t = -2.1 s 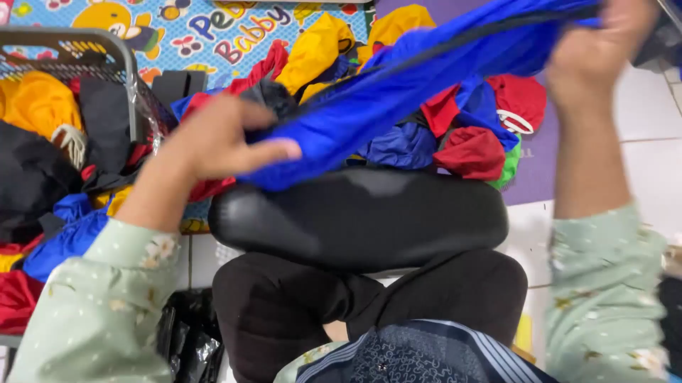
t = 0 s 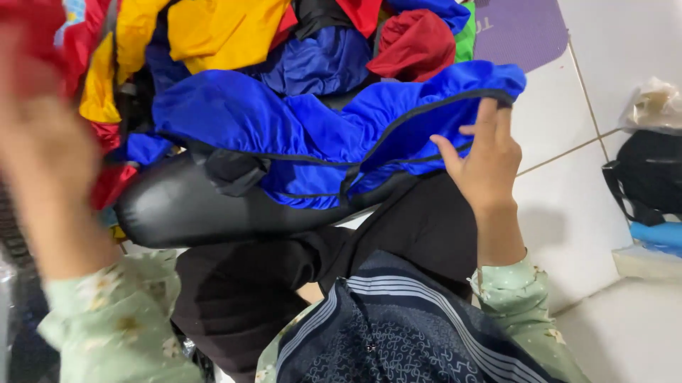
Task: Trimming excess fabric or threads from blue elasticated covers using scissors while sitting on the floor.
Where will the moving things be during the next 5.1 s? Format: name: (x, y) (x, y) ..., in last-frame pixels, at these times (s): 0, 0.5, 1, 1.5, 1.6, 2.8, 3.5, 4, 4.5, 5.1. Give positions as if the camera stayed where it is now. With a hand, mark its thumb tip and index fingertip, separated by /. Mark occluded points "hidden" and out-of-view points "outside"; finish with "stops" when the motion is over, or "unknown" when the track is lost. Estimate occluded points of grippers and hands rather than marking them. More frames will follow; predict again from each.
bright blue cover with black elastic edge: (336, 133) (341, 137) (327, 171) (339, 197) (333, 208) (302, 241) (300, 256) (296, 262) (312, 263) (297, 260)
black-handled scissors: hidden hidden hidden hidden hidden (401, 227) (361, 295) (390, 276) (388, 276) (398, 293)
large red cover with grey edge: (27, 48) (158, 101) stops
dark grey cover: (234, 170) (234, 170) (245, 204) (259, 247) (249, 258) (221, 288) (218, 313) (214, 298) (216, 305) (216, 305)
left hand: (92, 79)/(78, 44) (306, 181)/(310, 167) (255, 222)/(261, 232) (284, 264)/(303, 267) (279, 270)/(303, 277) (283, 280)/(266, 302) (333, 321)/(294, 342) (270, 310)/(260, 322) (272, 287)/(276, 280) (334, 327)/(336, 300)
right hand: (434, 138)/(485, 89) (385, 193)/(385, 172) (513, 194)/(510, 197) (467, 209)/(465, 198) (456, 202)/(454, 194) (406, 210)/(418, 201) (359, 297)/(371, 288) (368, 281)/(371, 268) (360, 298)/(367, 280) (369, 315)/(374, 292)

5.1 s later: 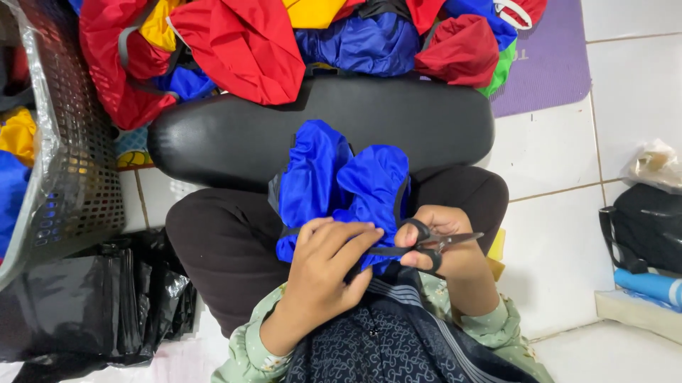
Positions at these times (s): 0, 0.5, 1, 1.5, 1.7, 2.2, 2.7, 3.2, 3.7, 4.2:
black-handled scissors: (437, 242) (434, 221) (441, 210) (441, 211) (432, 274) (388, 276) (396, 281) (399, 264) stops
left hand: (368, 263)/(379, 232) (362, 243)/(362, 218) (370, 265)/(387, 239) (377, 267)/(368, 223) (353, 261)/(333, 234) (362, 249)/(346, 238) (369, 248)/(351, 244) (375, 245)/(359, 241) (373, 245)/(359, 245) (376, 248)/(366, 248)
right hand: (404, 259)/(410, 241) (405, 233)/(417, 218) (410, 228)/(419, 211) (415, 229)/(420, 212) (420, 295)/(416, 265) (376, 308)/(397, 282) (378, 305)/(408, 283) (379, 283)/(408, 270) (378, 287)/(407, 276) (394, 274)/(420, 278)

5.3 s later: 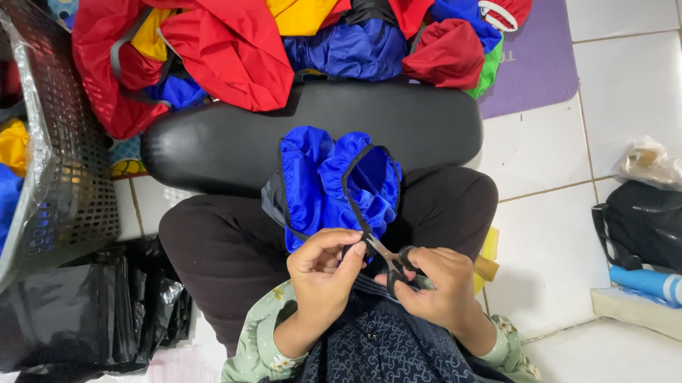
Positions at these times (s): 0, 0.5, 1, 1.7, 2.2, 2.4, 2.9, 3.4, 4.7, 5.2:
bright blue cover with black elastic edge: (338, 188) (344, 189) (346, 187) (343, 196) (320, 221) (330, 225) (323, 234) (284, 227) (320, 208) (309, 207)
black-handled scissors: (392, 261) (388, 258) (384, 257) (448, 229) (394, 195) (438, 199) (456, 184) (372, 223) (442, 202) (380, 216)
left hand: (361, 245)/(360, 239) (356, 242)/(354, 237) (344, 238)/(340, 233) (352, 250)/(360, 252) (312, 271)/(303, 238) (335, 274)/(327, 270) (249, 249)/(241, 257) (333, 245)/(329, 235) (204, 228)/(189, 218) (333, 262)/(329, 251)
right hand: (378, 271)/(416, 282) (378, 270)/(406, 271) (368, 268)/(414, 282) (412, 237)/(418, 217) (374, 217)/(382, 205) (411, 224)/(413, 212) (421, 199)/(432, 185) (366, 220)/(365, 212) (398, 224)/(415, 201) (356, 237)/(366, 218)

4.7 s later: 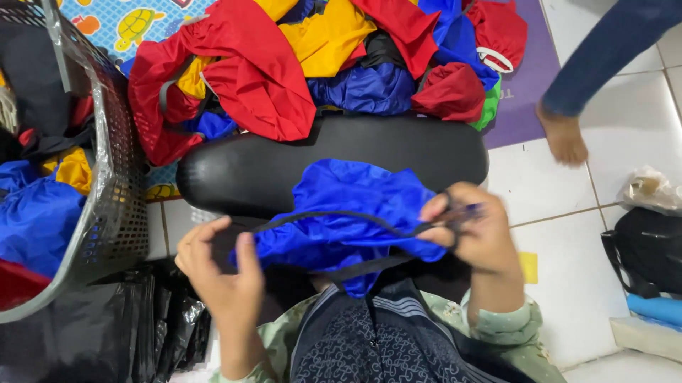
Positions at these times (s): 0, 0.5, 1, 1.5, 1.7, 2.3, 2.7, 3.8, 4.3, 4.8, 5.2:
bright blue cover with black elastic edge: (346, 221) (337, 221) (355, 214) (352, 221) (324, 234) (323, 232) (303, 244) (301, 219) (307, 218) (303, 213) (300, 234)
black-handled scissors: (456, 216) (400, 230) (440, 204) (430, 216) (463, 198) (364, 240) (409, 206) (369, 209) (375, 223) (354, 111) (361, 188)
dark grey cover: hidden hidden hidden hidden hidden hidden hidden (345, 189) (369, 215) (361, 60) (336, 47)
left hand: (243, 239)/(232, 229) (360, 269)/(355, 260) (299, 241)/(299, 260) (276, 252)/(272, 276) (247, 285)/(251, 296) (247, 294)/(253, 301) (184, 277)/(184, 251) (333, 255)/(341, 253) (326, 231)/(337, 224) (309, 235)/(306, 229) (298, 272)/(305, 276)
right hand: (417, 237)/(431, 217) (378, 250)/(388, 231) (415, 227)/(425, 204) (421, 206)/(426, 199) (431, 195)/(446, 188) (355, 233)/(366, 226) (388, 232)/(394, 222) (366, 217)/(368, 206) (380, 233)/(375, 221) (362, 139)/(370, 111) (347, 193)/(351, 173)

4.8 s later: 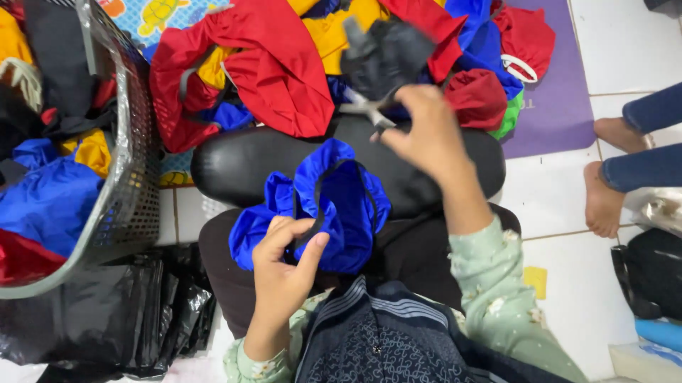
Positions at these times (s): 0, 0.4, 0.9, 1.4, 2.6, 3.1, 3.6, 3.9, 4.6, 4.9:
bright blue cover with black elastic edge: (318, 211) (313, 232) (363, 265) (358, 254) (369, 217) (350, 243) (368, 206) (383, 153) (368, 106) (375, 107)
black-handled scissors: (375, 111) (377, 189) (509, 239) (500, 222) (574, 226) (499, 243) (570, 130) (494, 25) (520, 3) (509, 9)
dark grey cover: (384, 59) (360, 44) (360, 44) (360, 44) (360, 44) (360, 44) (360, 44) (360, 44) outside (271, 49)
navy blue cover: (389, 92) (389, 92) (389, 92) (389, 92) (389, 92) (389, 92) (389, 92) (380, 53) outside outside
left hand: (323, 233)/(319, 227) (312, 271)/(318, 275) (288, 268)/(290, 279) (249, 247)/(252, 251) (222, 241)/(232, 233) (212, 206)/(221, 199) (232, 173)/(240, 170) (369, 117)/(380, 95) outside (303, 43)/(301, 39)
right hand: (381, 140)/(392, 112) (362, 193)/(368, 173) (467, 257)/(480, 236) (465, 238)/(476, 220) (511, 218)/(540, 204) (480, 263)/(472, 244) (516, 175)/(522, 147) (442, 99)/(444, 74) (454, 80)/(455, 65) (453, 68)/(455, 55)

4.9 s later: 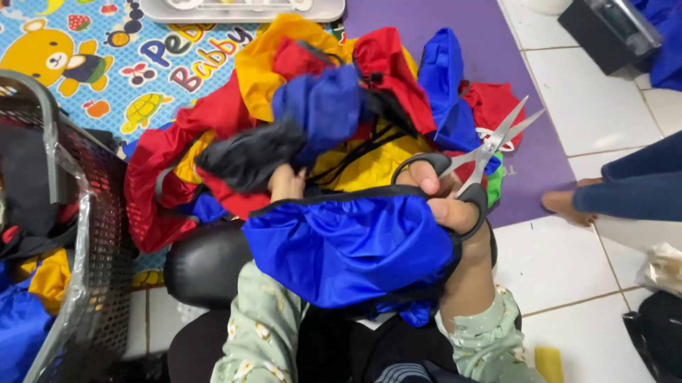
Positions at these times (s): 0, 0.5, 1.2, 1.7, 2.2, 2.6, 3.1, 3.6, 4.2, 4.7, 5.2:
bright blue cover with black elastic edge: (354, 247) (354, 321) outside outside outside outside outside outside outside outside outside
black-handled scissors: (482, 154) (485, 225) outside outside outside outside outside outside outside outside (457, 363)
dark grey cover: (250, 154) (232, 168) stops
navy blue cover: (318, 106) (326, 136) stops
left hand: (283, 144)/(282, 139) (250, 326)/(297, 229) outside outside outside outside outside outside outside outside outside
right hand: (432, 208)/(433, 192) (429, 281)/(434, 261) outside outside outside outside outside outside outside outside (429, 373)/(438, 358)

